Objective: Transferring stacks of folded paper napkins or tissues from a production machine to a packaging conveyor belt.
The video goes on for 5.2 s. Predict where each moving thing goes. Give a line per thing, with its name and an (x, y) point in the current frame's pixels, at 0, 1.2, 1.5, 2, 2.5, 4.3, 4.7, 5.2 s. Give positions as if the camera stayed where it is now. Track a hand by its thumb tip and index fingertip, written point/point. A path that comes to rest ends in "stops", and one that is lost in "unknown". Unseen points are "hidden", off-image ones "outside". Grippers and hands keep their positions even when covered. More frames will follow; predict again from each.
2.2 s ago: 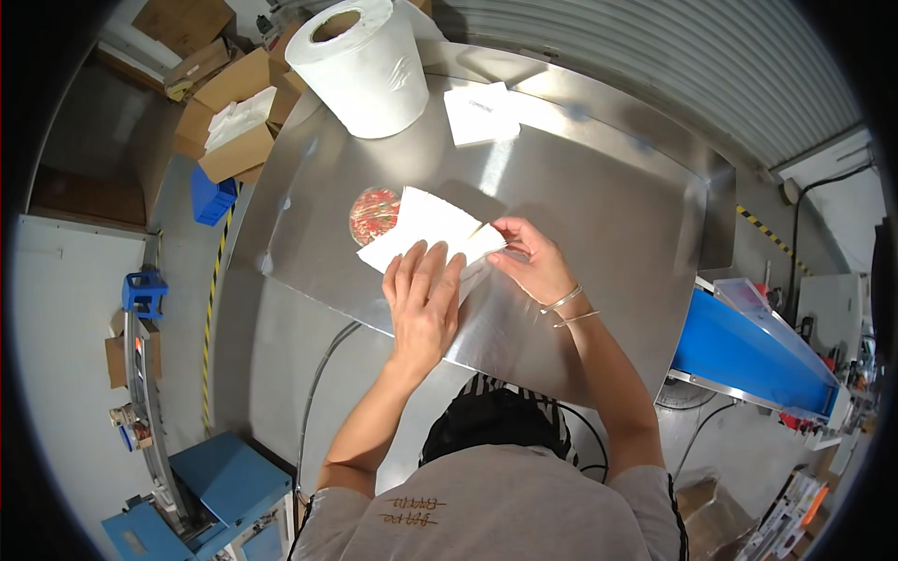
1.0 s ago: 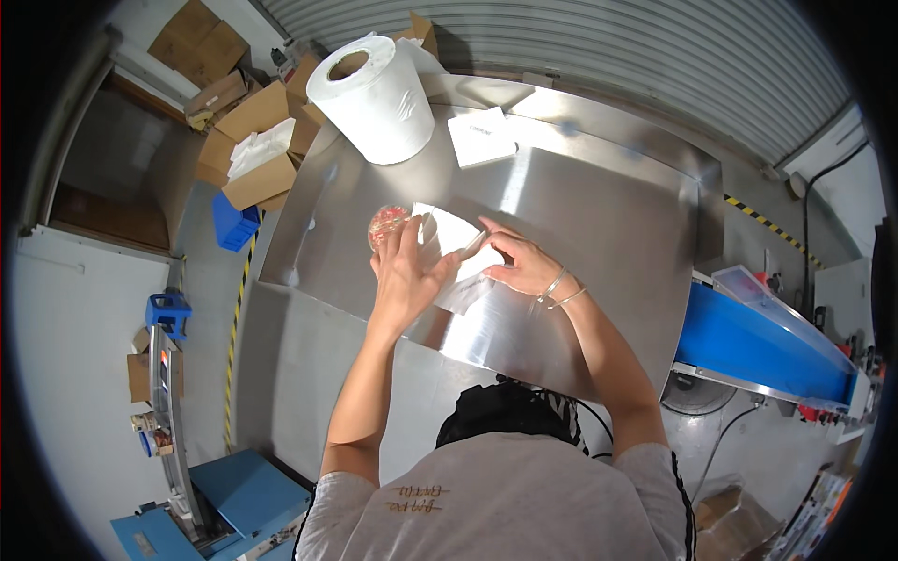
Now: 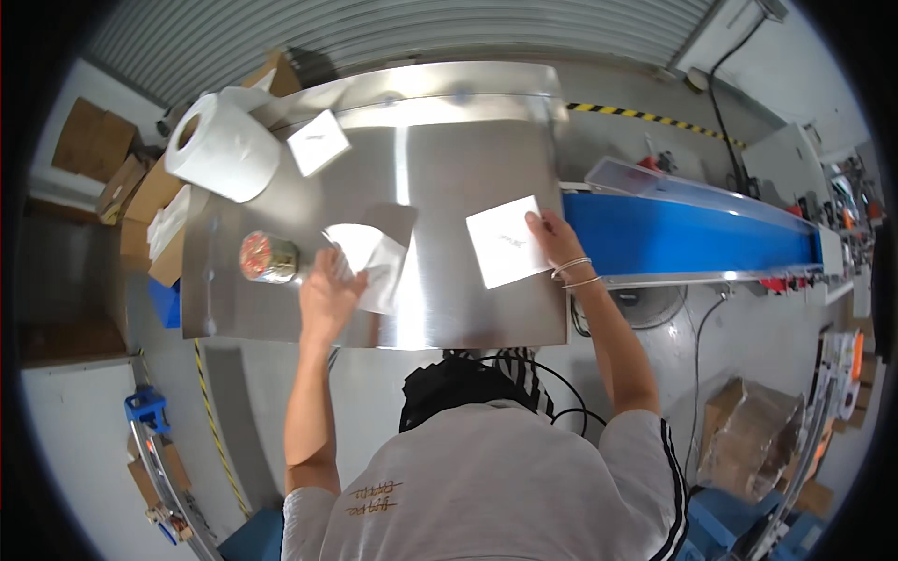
folded white napkin pack: (508, 241) (830, 260) (830, 260) (830, 260) (830, 260) hidden hidden hidden
folded white napkin pack: hidden (650, 271) (651, 269) (662, 286) (636, 245) (825, 262) (825, 262) hidden
folded white napkin pack: hidden hidden hidden hidden hidden (611, 234) (689, 236) (689, 236)
left hand: (363, 274)/(336, 256) (492, 293)/(505, 268) (492, 292)/(505, 271) (501, 292)/(503, 272) (470, 292)/(472, 258) (463, 291)/(461, 267) (463, 291)/(466, 266) (469, 292)/(476, 274)
right hand: (527, 216)/(533, 227) (513, 271)/(508, 240) (511, 273)/(509, 244) (514, 276)/(510, 251) (614, 215)/(614, 210) (612, 217)/(614, 216) (621, 220)/(633, 193) (490, 270)/(475, 245)

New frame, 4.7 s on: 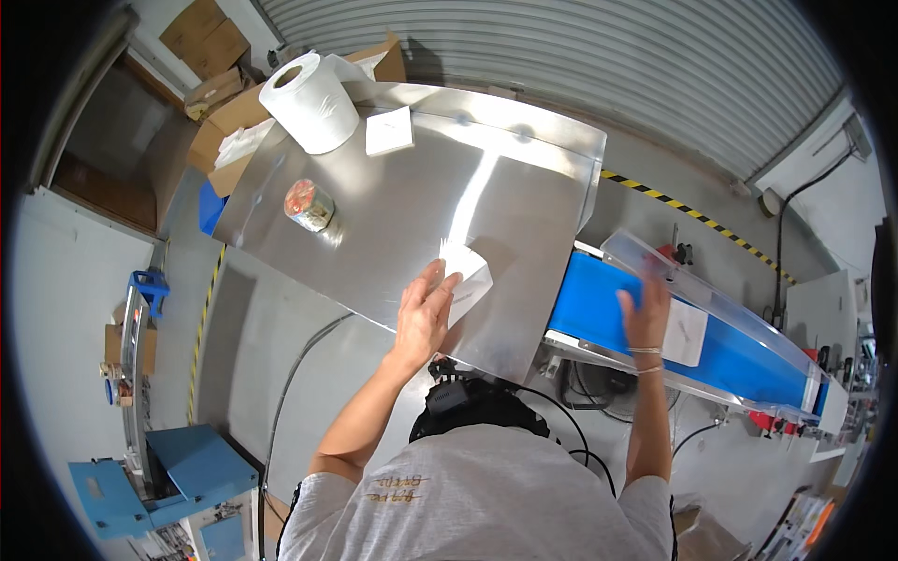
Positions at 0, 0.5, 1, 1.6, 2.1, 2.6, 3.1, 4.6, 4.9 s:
folded white napkin pack: hidden (473, 283) (663, 323) (767, 372) (767, 372) (767, 372) hidden hidden hidden
folded white napkin pack: hidden (457, 261) (491, 286) (617, 357) (693, 328) (764, 367) (764, 367) hidden hidden
left hand: (447, 298)/(456, 277) (451, 300)/(462, 287) (441, 292)/(458, 268) (581, 320)/(594, 299) (554, 312)/(561, 290) (522, 310)/(528, 297) (538, 312)/(551, 303) outside/(368, 556) outside
right hand: (623, 296)/(642, 273) (480, 292)/(476, 265) (673, 308)/(679, 309) (637, 321)/(605, 315) (702, 323)/(704, 324) (680, 370)/(699, 365) (526, 398)/(525, 399) (366, 555)/(369, 553) outside

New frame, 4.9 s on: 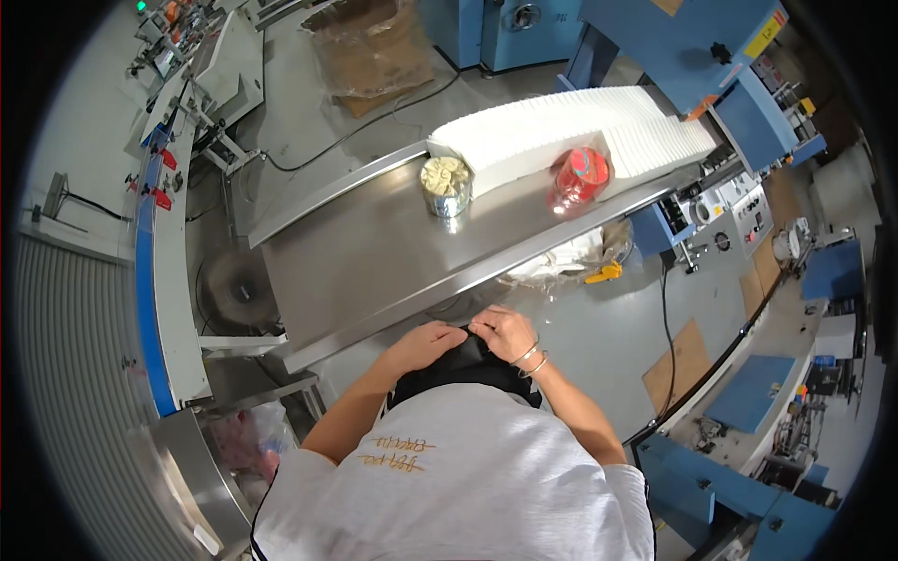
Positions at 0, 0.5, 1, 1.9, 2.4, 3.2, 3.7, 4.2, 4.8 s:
long row of folded white napkins: (540, 126) (540, 126) (540, 126) (563, 118) (584, 118) (581, 113) (570, 115) (572, 113) (554, 125)
can with pale yellow top: (446, 185) (446, 185) (446, 185) (495, 196) (506, 231) (511, 216) (520, 206) stops
left hand: (462, 340)/(463, 340) (468, 322)/(462, 313) (435, 189)/(426, 186) (460, 142)/(438, 159) (478, 141)/(450, 150) (474, 145)/(461, 154) (476, 147)/(437, 154) (477, 144)/(436, 154) (484, 147)/(442, 150)
right hand: (475, 326)/(476, 325) (483, 312)/(479, 314) (527, 278)/(521, 275) (478, 253)/(475, 207) (465, 228)/(468, 209) (464, 232)/(469, 208) (610, 133)/(607, 130) (572, 196)/(568, 180) (618, 102)/(619, 104)

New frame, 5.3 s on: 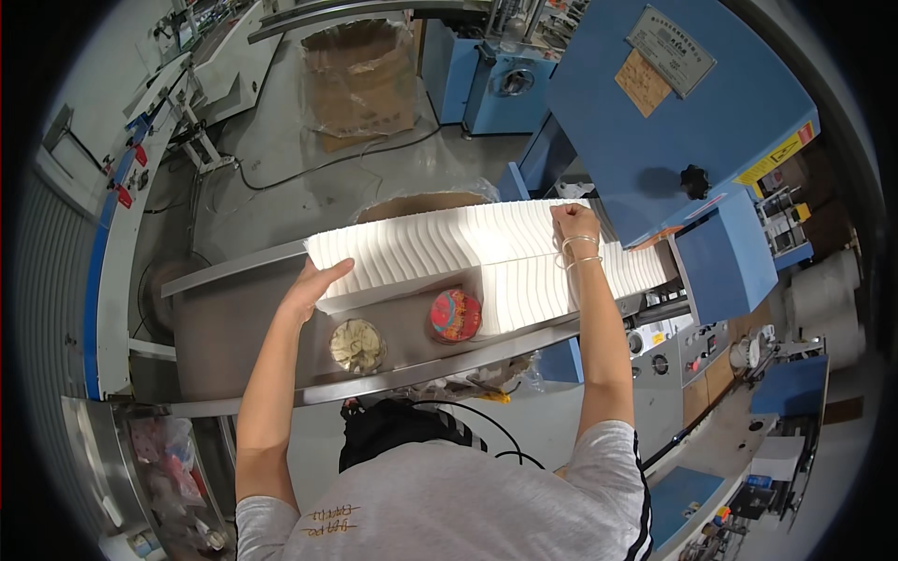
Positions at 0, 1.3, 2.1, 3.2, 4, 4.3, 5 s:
long row of folded white napkins: (442, 245) (437, 248) (289, 281) (306, 284) (296, 292) (265, 301) (234, 332)
can with pale yellow top: (358, 345) (358, 345) (358, 345) (343, 347) (503, 236) stops
left hand: (353, 262)/(328, 246) (355, 262)/(329, 245) (226, 288)/(232, 280) (222, 292)/(219, 274) (216, 294)/(220, 282) (213, 297)/(212, 281) (207, 331)/(214, 307)
right hand: (554, 209)/(559, 215) (548, 219)/(550, 219) (387, 233)/(421, 235) (330, 362)/(352, 312) (411, 257)/(446, 272) (358, 282)/(394, 288) (331, 342)/(353, 318)

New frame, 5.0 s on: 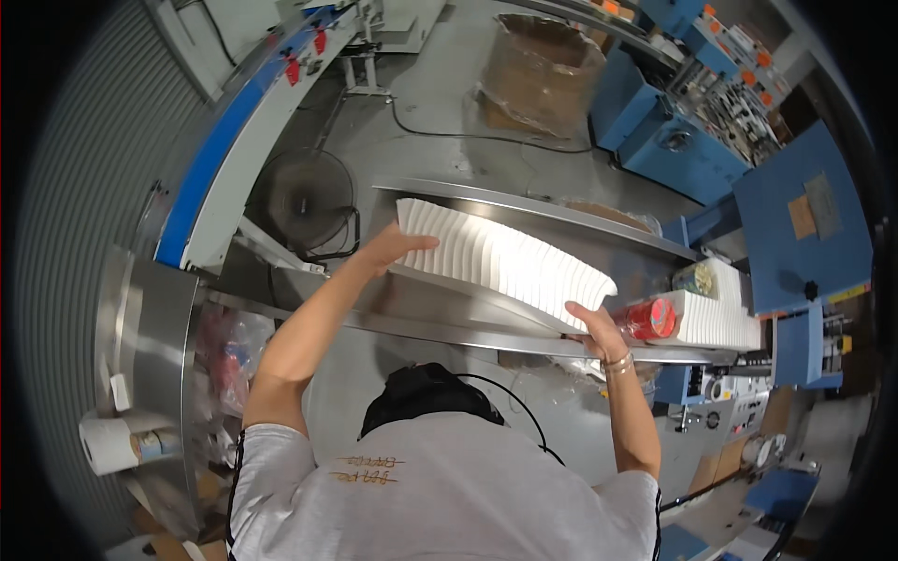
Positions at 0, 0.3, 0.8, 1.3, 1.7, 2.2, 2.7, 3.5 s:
long row of folded white napkins: (502, 261) (494, 251) (324, 217) (195, 346) (209, 366) (203, 398) (203, 410) (195, 416)
folded white napkin pack: hidden hidden hidden hidden hidden hidden (105, 267) (106, 248)
left hand: (435, 246)/(434, 225) (413, 259)/(415, 250) (244, 314)/(225, 284) (149, 419)/(152, 415) (147, 421)/(156, 443) (164, 293)/(142, 307) (172, 307)/(156, 302) (168, 304)/(161, 299)
right hand: (571, 304)/(572, 290) (572, 294)/(572, 282) (411, 221)/(410, 176) (179, 315)/(170, 308) (158, 321)/(171, 314) (161, 291)/(167, 296) (168, 285)/(156, 287) (171, 283)/(161, 285)

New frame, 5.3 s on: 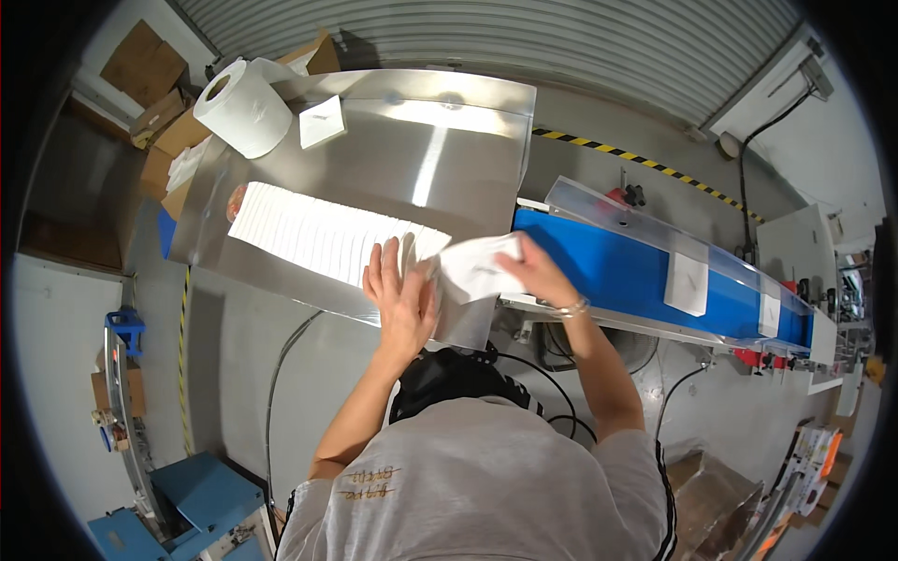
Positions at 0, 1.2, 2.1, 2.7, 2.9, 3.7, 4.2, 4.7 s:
folded white napkin pack: (480, 266) (724, 298) (724, 298) hidden hidden hidden hidden hidden
folded white napkin pack: hidden (435, 250) (717, 297) (717, 297) (717, 297) (717, 297) hidden hidden
folded white napkin pack: hidden hidden (328, 247) (587, 259) (744, 317) stops
folded white napkin pack: hidden hidden hidden hidden (425, 246) (616, 266) stops
folded white napkin pack: hidden hidden hidden hidden hidden (387, 248) (530, 249) (643, 275)
left hand: (429, 286)/(432, 263) (414, 284)/(421, 261) (404, 283)/(414, 262) (397, 276)/(397, 250) (397, 279)/(403, 255) (385, 279)/(393, 258) (376, 268)/(374, 245) (381, 275)/(388, 259)
right hand: (500, 257)/(499, 248) (568, 253)/(589, 225) (495, 260)/(498, 228) (609, 249)/(632, 251) (519, 258)/(527, 226) (520, 253)/(531, 224) (552, 237)/(559, 243) (424, 260)/(420, 228)

